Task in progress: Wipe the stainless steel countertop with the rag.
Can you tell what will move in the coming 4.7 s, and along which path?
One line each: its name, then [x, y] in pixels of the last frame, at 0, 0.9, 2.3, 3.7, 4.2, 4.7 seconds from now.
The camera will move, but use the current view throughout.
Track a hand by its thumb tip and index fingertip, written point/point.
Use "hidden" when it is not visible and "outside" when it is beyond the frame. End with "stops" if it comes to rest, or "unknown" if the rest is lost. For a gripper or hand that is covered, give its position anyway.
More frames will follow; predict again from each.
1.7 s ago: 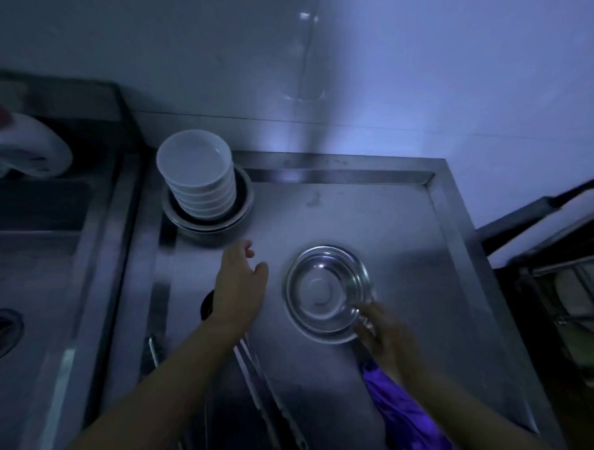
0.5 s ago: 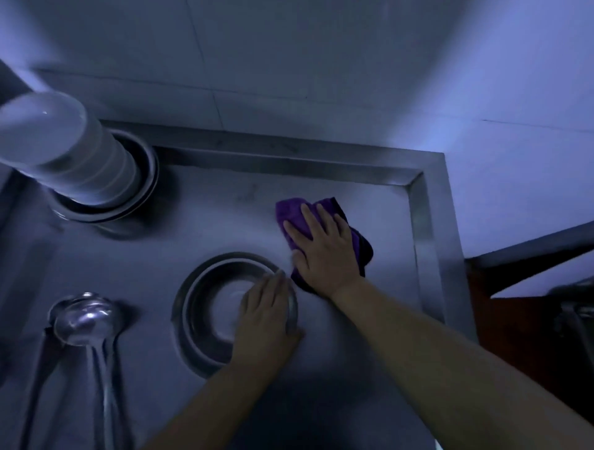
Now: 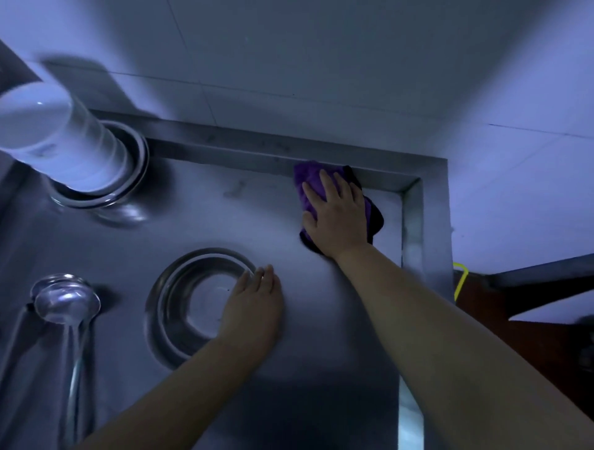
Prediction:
purple rag with black trim: [334, 204] [361, 375] outside outside outside outside
left hand: [274, 308]/[276, 263] [224, 373]/[227, 328] outside outside outside outside
right hand: [309, 213]/[310, 186] [326, 377]/[336, 333] outside outside outside outside

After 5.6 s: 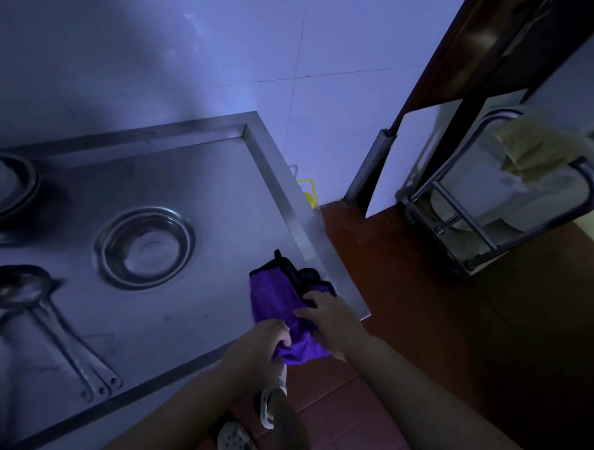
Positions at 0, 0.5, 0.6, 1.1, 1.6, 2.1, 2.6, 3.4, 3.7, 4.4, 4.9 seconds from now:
purple rag with black trim: [288, 308] [293, 316] [292, 314] [286, 273] [240, 201] [229, 143] [259, 147] [324, 268] [329, 295] [215, 334] [129, 316]
left hand: [277, 352]/[287, 341] [274, 367]/[283, 363] [269, 357]/[275, 356] [225, 308]/[232, 286] [219, 239]/[198, 206] [216, 217]/[201, 188] [217, 220]/[203, 190] [218, 304]/[214, 282] [200, 346]/[194, 329] [131, 412]/[123, 380] [97, 406]/[80, 368]
right hand: [312, 325]/[294, 307] [308, 345]/[320, 348] [295, 336]/[296, 323] [255, 293]/[258, 256] [223, 230]/[217, 201] [214, 168]/[209, 145] [246, 170]/[244, 151] [316, 292]/[307, 274] [309, 319]/[308, 304] [183, 378]/[189, 345] [114, 361]/[89, 330]

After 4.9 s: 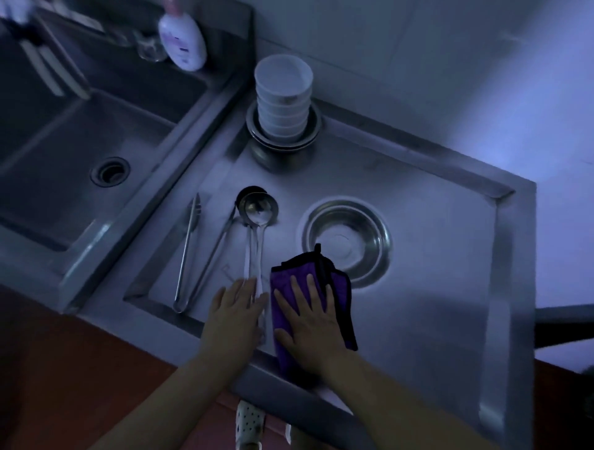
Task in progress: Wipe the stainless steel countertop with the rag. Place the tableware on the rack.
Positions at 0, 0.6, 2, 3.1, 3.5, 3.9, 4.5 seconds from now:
purple rag with black trim: [311, 306] [282, 247] [322, 378] outside outside outside hidden
metal tongs: [198, 255] [198, 255] [198, 255] [198, 255] [198, 255] [198, 255] [180, 248]
bunch of steel ladles: [255, 246] [238, 232] [233, 237] stops
left hand: [248, 354]/[256, 312] [231, 282]/[237, 252] [257, 409]/[282, 375] [446, 434]/[443, 416] [417, 400]/[418, 371] [297, 351]/[294, 321] [199, 272]/[170, 226]
right hand: [276, 328]/[277, 288] [253, 266]/[256, 231] [303, 447]/[300, 406] outside [532, 448]/[516, 429] [404, 352]/[388, 344] [235, 267]/[229, 266]

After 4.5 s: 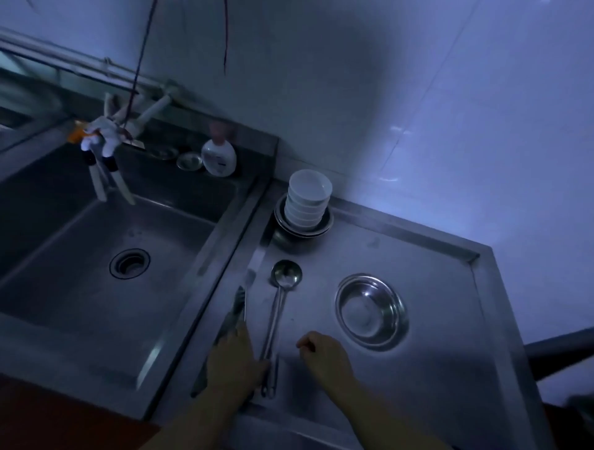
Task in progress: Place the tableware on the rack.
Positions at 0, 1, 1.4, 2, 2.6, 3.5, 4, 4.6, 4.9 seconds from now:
metal tongs: [227, 334] [216, 312] [210, 310] [59, 370] hidden hidden hidden hidden hidden
bunch of steel ladles: [278, 315] [279, 316] [285, 316] [179, 312] hidden hidden hidden hidden hidden
left hand: [274, 355]/[240, 316] [216, 308]/[205, 279] [211, 317]/[193, 291] [69, 401]/[11, 388] unknown
right hand: [304, 346]/[296, 346] [268, 328]/[277, 328] [280, 326]/[285, 325] [183, 337]/[185, 337] unknown

